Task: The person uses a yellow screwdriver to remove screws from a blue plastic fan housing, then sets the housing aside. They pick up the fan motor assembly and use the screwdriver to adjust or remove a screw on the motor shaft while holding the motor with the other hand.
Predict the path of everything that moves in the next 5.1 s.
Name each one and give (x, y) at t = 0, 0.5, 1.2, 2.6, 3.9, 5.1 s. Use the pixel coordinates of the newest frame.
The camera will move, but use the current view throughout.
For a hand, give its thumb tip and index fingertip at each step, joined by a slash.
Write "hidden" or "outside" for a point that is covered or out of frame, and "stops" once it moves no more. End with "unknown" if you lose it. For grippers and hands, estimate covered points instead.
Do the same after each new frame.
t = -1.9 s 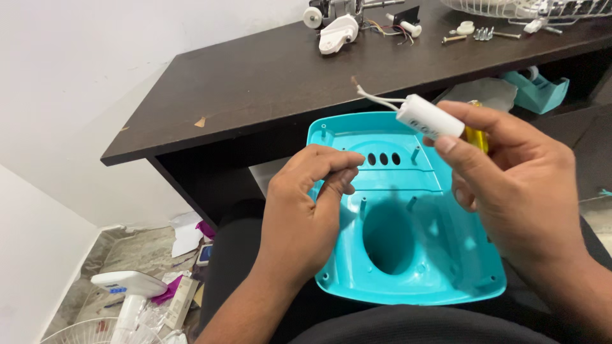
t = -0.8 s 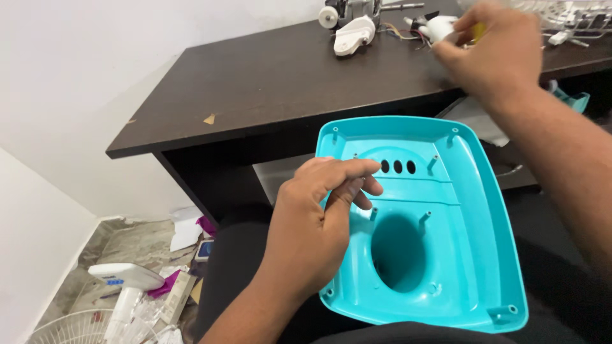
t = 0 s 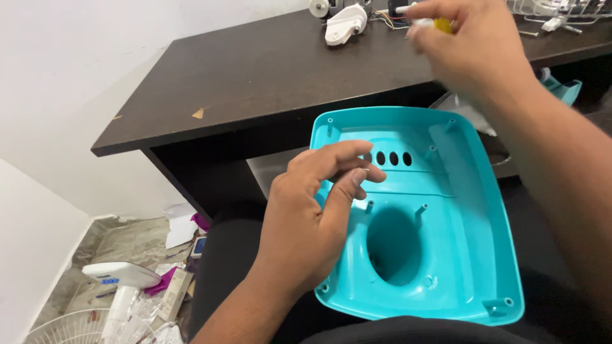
yellow screwdriver: (443, 25) (407, 169) (418, 168) (394, 162) (374, 148) (374, 150)
left hand: (360, 175)/(370, 153) (352, 172)/(369, 170) (363, 181)/(371, 153) (335, 162)/(343, 146) (321, 158)/(326, 142) (322, 157)/(328, 144)
right hand: (418, 36)/(416, 18) (380, 178)/(375, 176) (392, 181)/(391, 184) (542, 26)/(549, 30) (532, 44)/(538, 39) (523, 42)/(534, 33)

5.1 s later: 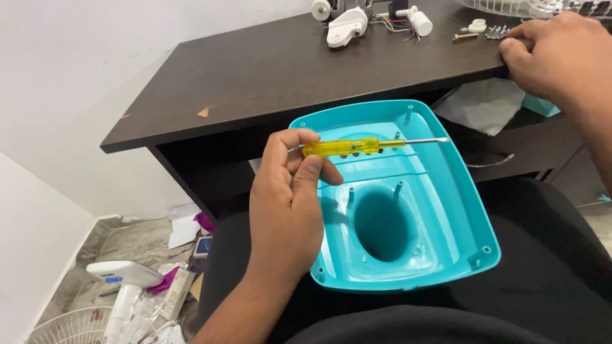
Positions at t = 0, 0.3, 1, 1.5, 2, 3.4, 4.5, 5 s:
yellow screwdriver: (364, 146) (363, 147) (356, 172) (377, 109) (407, 129) (434, 193) (446, 191) (520, 178)
blue plastic fan housing: (390, 196) (390, 196) (390, 196) (390, 206) (396, 209) (387, 197) (410, 211) (404, 208)
left hand: (315, 153)/(320, 142) (313, 154)/(318, 142) (324, 164)/(335, 149) (319, 170)/(293, 156) (331, 170)/(359, 165) (326, 187)/(337, 173) (342, 209)/(354, 177) (335, 204)/(357, 195)
right hand: (510, 44)/(520, 35) (503, 65)/(515, 49) (378, 189)/(372, 186) (390, 108)/(381, 122) (395, 144)/(396, 149) (397, 193)/(415, 198) (414, 216)/(441, 211) (483, 184)/(489, 179)

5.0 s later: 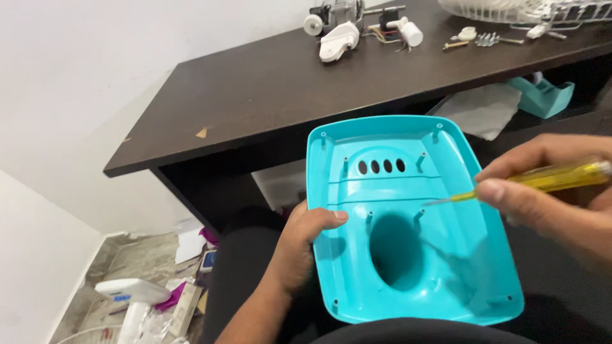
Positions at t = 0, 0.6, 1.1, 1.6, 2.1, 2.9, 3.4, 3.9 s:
yellow screwdriver: (526, 182) (518, 184) (520, 179) (533, 128) (522, 121) (520, 104) (507, 99) (480, 99)
right hand: (488, 189)/(494, 183) (467, 189)/(481, 192) (467, 180)/(482, 186) (495, 121)/(498, 131) (487, 117)/(491, 126) (486, 103)/(491, 116) (474, 105)/(483, 119) (442, 122)/(447, 115)

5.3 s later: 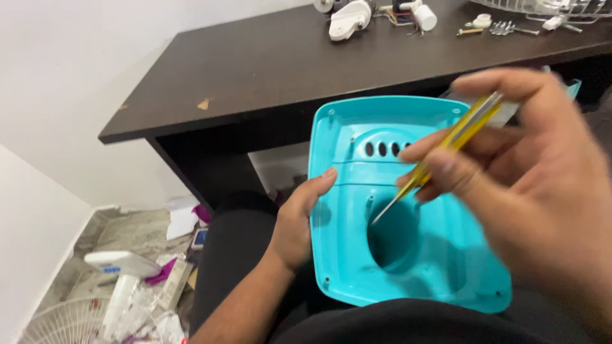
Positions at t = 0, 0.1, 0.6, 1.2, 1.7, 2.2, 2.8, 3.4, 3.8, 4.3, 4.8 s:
yellow screwdriver: (447, 145) (428, 165) (422, 176) (411, 198) (404, 206) (461, 155) (471, 171) (542, 180) (538, 200) (560, 229) (566, 242)
blue plastic fan housing: (404, 201) (405, 199) (409, 202) (413, 204) (411, 207) (401, 199) (369, 201) (373, 204) (381, 209) stops
left hand: (324, 170)/(364, 174) (328, 167)/(368, 171) (339, 152)/(367, 163) (336, 159)/(374, 174) (337, 177)/(356, 167) (329, 178)/(350, 185) (302, 203)/(309, 199) (306, 216)/(306, 198) (315, 225)/(313, 202) (305, 207)/(314, 203) (316, 224)/(311, 202)
right hand: (447, 150)/(474, 84) (423, 182)/(439, 110) (407, 195)/(432, 84) (388, 224)/(410, 120) (384, 230)/(392, 130) (446, 171)/(453, 74) (466, 158)/(472, 65) (514, 188)/(533, 121) (508, 210)/(540, 115) (558, 218)/(543, 154) (558, 227)/(536, 188)

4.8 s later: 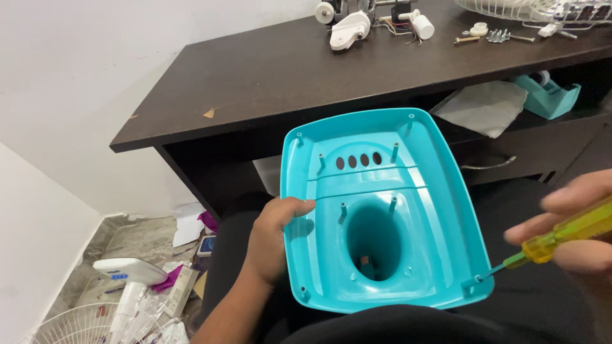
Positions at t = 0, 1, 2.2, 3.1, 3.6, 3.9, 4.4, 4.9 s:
yellow screwdriver: (559, 240) (561, 218) (492, 179) (482, 95) (388, 39) (382, 54) (398, 52) (398, 52)
blue plastic fan housing: (380, 209) (384, 204) (382, 209) (403, 209) (392, 214) (394, 211) (389, 206) (395, 211)
left hand: (319, 226)/(314, 206) (319, 214)/(320, 201) (319, 224)/(314, 205) (328, 198)/(328, 152) (319, 213)/(328, 176) (336, 206)/(343, 175) (339, 221)/(343, 179) (330, 161)/(327, 147)
right hand: (551, 225)/(530, 188) (511, 218)/(498, 218) (481, 186)/(487, 146) (468, 79)/(488, 52) (395, 47)/(390, 31) (392, 53)/(389, 35) (415, 87)/(415, 88) (403, 158)/(396, 139)

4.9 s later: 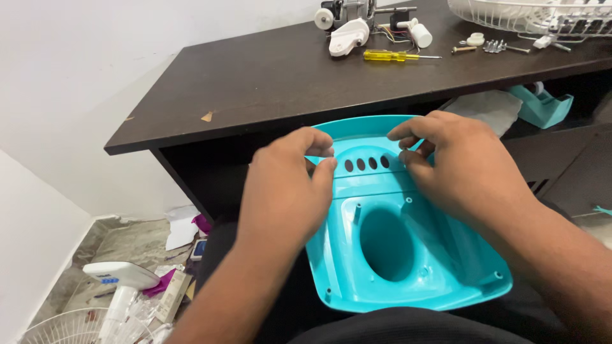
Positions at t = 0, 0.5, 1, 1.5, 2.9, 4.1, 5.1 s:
blue plastic fan housing: (394, 212) (390, 213) (388, 214) (387, 214) (394, 220) (403, 221) (403, 221)
left hand: (331, 162)/(327, 148) (334, 177)/(326, 147) (322, 165)/(320, 142) (323, 166)/(319, 143) (349, 155)/(346, 150) (389, 167)/(357, 180) (393, 177)/(393, 174)
right hand: (402, 159)/(396, 141) (402, 159)/(412, 153) (404, 164)/(407, 155) (409, 159)/(405, 152) (386, 174)/(392, 151) (397, 152)/(412, 171) (396, 143)/(392, 169)

